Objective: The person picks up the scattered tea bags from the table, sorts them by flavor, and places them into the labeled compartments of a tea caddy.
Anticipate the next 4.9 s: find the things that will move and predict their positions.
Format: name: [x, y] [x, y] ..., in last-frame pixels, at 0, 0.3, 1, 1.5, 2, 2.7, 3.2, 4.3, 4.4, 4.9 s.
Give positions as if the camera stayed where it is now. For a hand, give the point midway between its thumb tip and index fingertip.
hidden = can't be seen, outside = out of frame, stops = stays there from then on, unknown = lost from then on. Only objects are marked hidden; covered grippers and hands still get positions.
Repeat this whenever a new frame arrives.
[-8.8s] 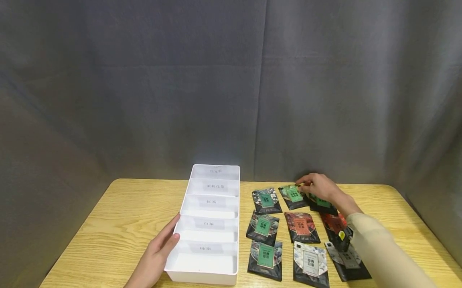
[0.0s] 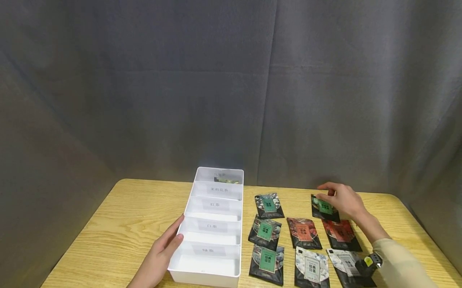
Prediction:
light green tea bag: [325, 208] [325, 208] [325, 208] [325, 208] [325, 207] [323, 206] [318, 199] [294, 180] [289, 180] [268, 175]
right hand: [313, 190] [320, 193] [329, 197] [328, 198] [327, 199] [328, 199] [326, 190] [302, 176] [299, 174] [278, 168]

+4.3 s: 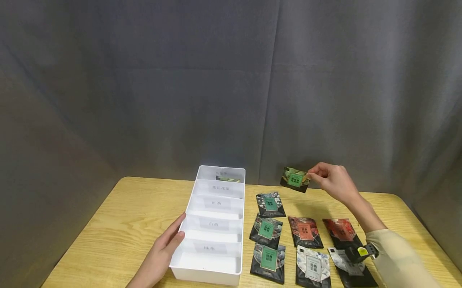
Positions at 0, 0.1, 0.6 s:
light green tea bag: [295, 179] [291, 179] [270, 173]
right hand: [303, 175] [300, 173] [280, 167]

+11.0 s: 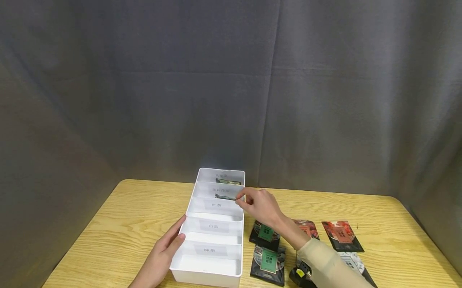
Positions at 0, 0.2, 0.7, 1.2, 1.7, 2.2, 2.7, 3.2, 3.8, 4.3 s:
right hand: [237, 197] [239, 196] [254, 196] [263, 202] [280, 209] [298, 216] [306, 219] [306, 222] [309, 219] [309, 216]

